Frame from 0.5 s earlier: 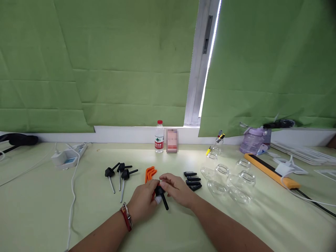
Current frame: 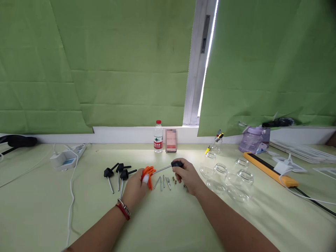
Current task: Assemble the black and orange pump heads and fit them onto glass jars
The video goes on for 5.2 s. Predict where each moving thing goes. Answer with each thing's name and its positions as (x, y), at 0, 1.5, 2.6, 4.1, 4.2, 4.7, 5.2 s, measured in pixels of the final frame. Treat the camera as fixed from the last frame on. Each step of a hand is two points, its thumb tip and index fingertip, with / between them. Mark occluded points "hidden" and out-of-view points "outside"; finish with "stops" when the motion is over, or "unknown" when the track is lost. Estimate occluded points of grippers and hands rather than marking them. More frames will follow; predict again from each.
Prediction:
black pump head with metal tube: (177, 165) (153, 179) hidden (101, 173) stops
black pump head with metal tube: (124, 175) (124, 175) (124, 175) hidden hidden (132, 172) (132, 175)
left hand: (146, 176)/(148, 174) (152, 185)/(156, 169) (119, 164)/(111, 157) (147, 177)/(146, 162) (137, 173)/(133, 160) (129, 178)/(132, 167) (131, 179)/(133, 168)
right hand: (174, 168)/(173, 164) (158, 191)/(159, 168) (165, 230)/(155, 212) outside/(162, 219) unknown

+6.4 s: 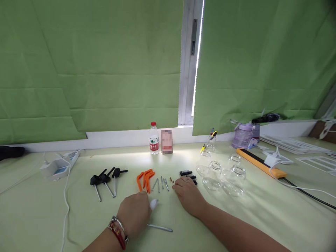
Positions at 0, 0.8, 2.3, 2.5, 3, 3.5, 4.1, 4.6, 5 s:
black pump head with metal tube: (146, 224) (152, 225) (154, 206) stops
left hand: (152, 199)/(145, 206) (156, 247)/(152, 235) (164, 213)/(159, 212) stops
right hand: (178, 188)/(176, 193) (182, 205)/(182, 211) (183, 188)/(185, 192) (182, 195)/(184, 194) (182, 197)/(181, 196) (181, 197)/(180, 195) (182, 199)/(183, 200) (181, 198)/(183, 201) (184, 200)/(183, 198)

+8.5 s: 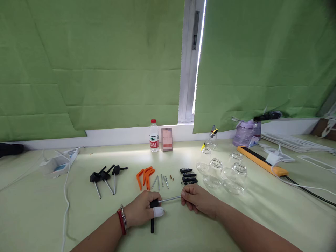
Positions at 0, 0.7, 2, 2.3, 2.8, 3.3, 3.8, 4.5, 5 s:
black pump head with metal tube: (154, 204) (154, 204) (154, 204) (154, 204) (154, 204) (154, 204) (121, 175) (125, 181) (125, 181)
left hand: (163, 212)/(159, 210) (163, 213)/(159, 210) (162, 213)/(159, 211) (163, 212)/(159, 211) (164, 212)/(159, 211) (163, 214)/(160, 211) (128, 172)/(124, 173) (112, 172)/(112, 166) (112, 178)/(113, 166)
right hand: (181, 193)/(184, 203) (181, 194)/(184, 201) (181, 198)/(183, 203) (181, 198)/(182, 203) (181, 198)/(182, 203) (180, 198)/(182, 203) (180, 192)/(181, 202) (182, 191)/(175, 188) (178, 189)/(171, 185)

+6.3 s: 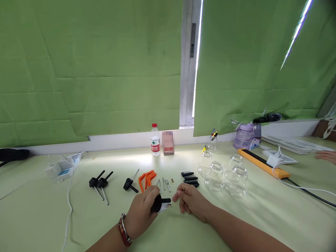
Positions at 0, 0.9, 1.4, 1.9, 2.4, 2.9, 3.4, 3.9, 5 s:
black pump head with metal tube: (156, 203) (156, 198) (156, 197) (157, 199) (157, 199) (157, 199) (157, 199) (157, 198) (152, 192)
left hand: (156, 204)/(162, 194) (164, 204)/(164, 199) (163, 205)/(164, 200) (162, 205)/(163, 200) (162, 205)/(164, 201) (163, 206)/(164, 202) (163, 207)/(164, 202) (163, 204)/(163, 200) (161, 193)/(159, 193)
right hand: (176, 191)/(178, 197) (182, 188)/(186, 192) (182, 193)/(184, 195) (181, 190)/(185, 195) (180, 188)/(186, 197) (180, 186)/(185, 197) (180, 185)/(186, 199) (181, 188)/(183, 193) (174, 193)/(174, 198)

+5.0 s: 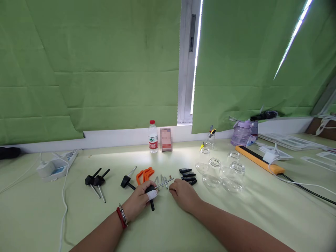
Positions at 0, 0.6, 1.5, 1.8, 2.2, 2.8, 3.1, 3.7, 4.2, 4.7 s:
black pump head with metal tube: (150, 190) (150, 192) (152, 193) (152, 194) (152, 194) (153, 195) (153, 196) (154, 196) stops
left hand: (159, 191)/(157, 190) (160, 194)/(158, 193) (160, 196)/(159, 195) (160, 197)/(159, 195) (160, 197)/(160, 195) (160, 200)/(160, 196) (161, 201)/(161, 197) (161, 202)/(161, 198) stops
right hand: (172, 190)/(172, 195) (190, 207)/(186, 208) (199, 200)/(193, 199) (198, 194)/(191, 194) (193, 190)/(188, 189) (181, 187)/(184, 190) (179, 189)/(181, 189) (179, 189)/(182, 189) (180, 189)/(182, 190) (179, 187)/(184, 194)

